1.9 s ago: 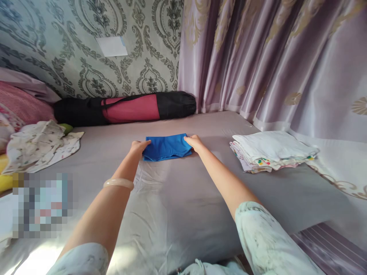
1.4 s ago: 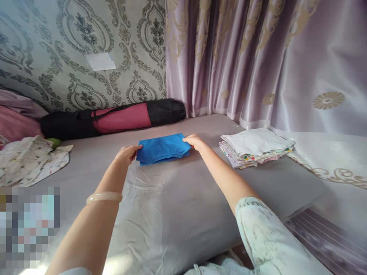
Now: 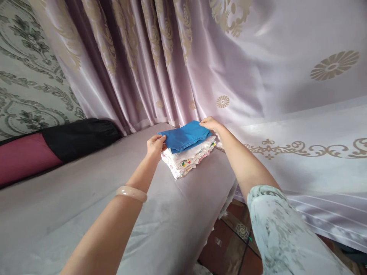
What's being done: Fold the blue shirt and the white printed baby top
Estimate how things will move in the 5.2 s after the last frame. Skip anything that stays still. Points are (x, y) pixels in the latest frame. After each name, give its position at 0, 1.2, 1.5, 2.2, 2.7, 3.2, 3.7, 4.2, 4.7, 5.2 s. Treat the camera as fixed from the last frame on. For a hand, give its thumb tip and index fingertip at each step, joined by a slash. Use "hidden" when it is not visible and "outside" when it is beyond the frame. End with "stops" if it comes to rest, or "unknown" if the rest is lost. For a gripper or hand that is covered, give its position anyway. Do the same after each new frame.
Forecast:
folded blue shirt: (185, 136) (187, 143) (187, 145) (192, 140) stops
left hand: (168, 136)/(164, 138) (181, 153)/(177, 156) (181, 154)/(178, 157) (165, 164)/(163, 165) (79, 202)/(80, 202) (43, 229)/(40, 220) (40, 223)/(40, 223) (40, 225)/(40, 221) (36, 224)/(35, 222) (33, 224)/(36, 221)
right hand: (199, 125)/(200, 128) (198, 132)/(198, 130) (193, 134)/(193, 132) (176, 138)/(176, 135) (176, 141)/(176, 139) (164, 149)/(163, 145) (164, 153)/(163, 148) (131, 175)/(126, 171) (68, 209)/(65, 202) (61, 213)/(61, 204)

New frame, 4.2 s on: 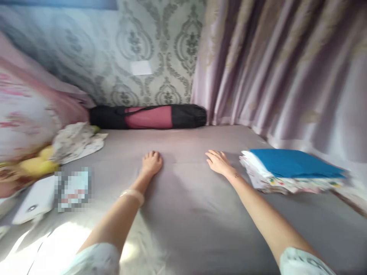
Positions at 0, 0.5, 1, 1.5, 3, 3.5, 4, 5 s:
white printed baby top: (77, 141) (77, 141) (77, 141) (77, 141) (88, 135) (122, 139) (146, 147) (164, 149)
left hand: (160, 157)/(159, 155) (159, 156)/(157, 154) (158, 155)/(157, 154) (109, 148)/(113, 149) (83, 137)/(82, 132) (117, 136)/(117, 128) (149, 138)/(149, 133) (156, 138)/(156, 136)
right hand: (209, 159)/(205, 154) (170, 157)/(168, 152) (167, 157)/(166, 152) (167, 157)/(166, 152) (166, 157)/(166, 152) (166, 158)/(166, 152) (162, 154)/(160, 151) (181, 137)/(177, 136)

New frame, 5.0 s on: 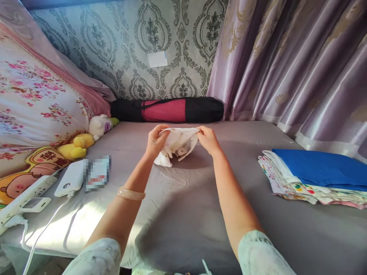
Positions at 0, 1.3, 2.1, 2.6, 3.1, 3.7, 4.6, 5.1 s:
white printed baby top: (178, 144) (197, 154) (195, 157) (196, 151) (199, 149) (202, 148) (180, 149) (179, 149)
left hand: (170, 131)/(170, 130) (193, 138)/(192, 138) (196, 139)/(193, 143) (181, 139)/(179, 148) (194, 163)/(187, 158) (189, 146)/(187, 147) (157, 132)/(158, 136) (144, 117)/(143, 120)
right hand: (196, 132)/(191, 131) (210, 138)/(212, 143) (195, 141)/(193, 144) (206, 129)/(204, 131) (211, 127)/(208, 129) (215, 127)/(213, 129) (210, 128)/(209, 130) (214, 122)/(216, 122)

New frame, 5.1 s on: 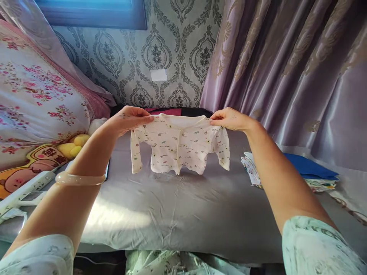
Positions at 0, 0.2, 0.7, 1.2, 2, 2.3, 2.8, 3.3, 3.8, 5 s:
white printed baby top: (180, 144) (179, 139) (184, 128) (183, 123) (184, 132) (183, 136) (180, 170) (180, 175) (180, 177) (179, 158)
left hand: (155, 118)/(152, 121) (156, 110)/(154, 112) (159, 107)/(157, 107) unknown
right hand: (206, 124)/(207, 125) (207, 117)/(209, 119) (210, 109)/(206, 113) (211, 111)/(208, 113) (213, 113)/(208, 114) (213, 115)/(210, 118) (201, 143)/(202, 146) (199, 151)/(198, 152) (194, 151)/(194, 153) (191, 140)/(191, 140)

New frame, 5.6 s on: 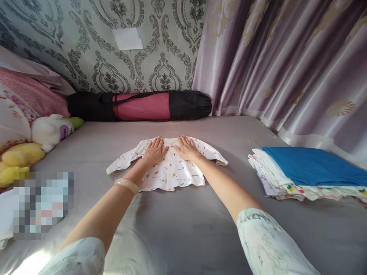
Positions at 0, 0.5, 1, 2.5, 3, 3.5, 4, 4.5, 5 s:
left hand: (167, 148)/(163, 140) (167, 143)/(165, 140) (191, 145)/(195, 141) (195, 147)/(194, 140) (195, 148)/(195, 140) (195, 148)/(194, 140) (196, 147)/(194, 140) (174, 162)/(175, 154) (150, 160)/(153, 153)
right hand: (175, 146)/(178, 139) (208, 149)/(208, 144) (219, 157)/(216, 152) (229, 146)/(230, 146) (204, 144)/(202, 140) (201, 147)/(204, 142) (221, 151)/(223, 144) (177, 145)/(181, 138) (173, 142)/(182, 136)

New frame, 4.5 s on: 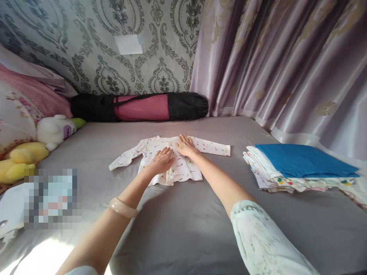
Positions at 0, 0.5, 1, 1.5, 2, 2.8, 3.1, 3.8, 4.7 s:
left hand: (173, 159)/(174, 152) (151, 157)/(153, 151) (118, 154)/(119, 157) (128, 157)/(127, 155) (121, 154)/(118, 153) (109, 148)/(111, 148) (106, 151)/(106, 150) (130, 151)/(129, 145) (139, 164)/(138, 166)
right hand: (176, 143)/(179, 137) (172, 141)/(181, 135) (157, 144)/(152, 142) (146, 145)/(149, 138) (146, 145)/(149, 138) (144, 146)/(147, 139) (144, 146)/(147, 139) (146, 145)/(147, 139) (192, 142)/(192, 138)

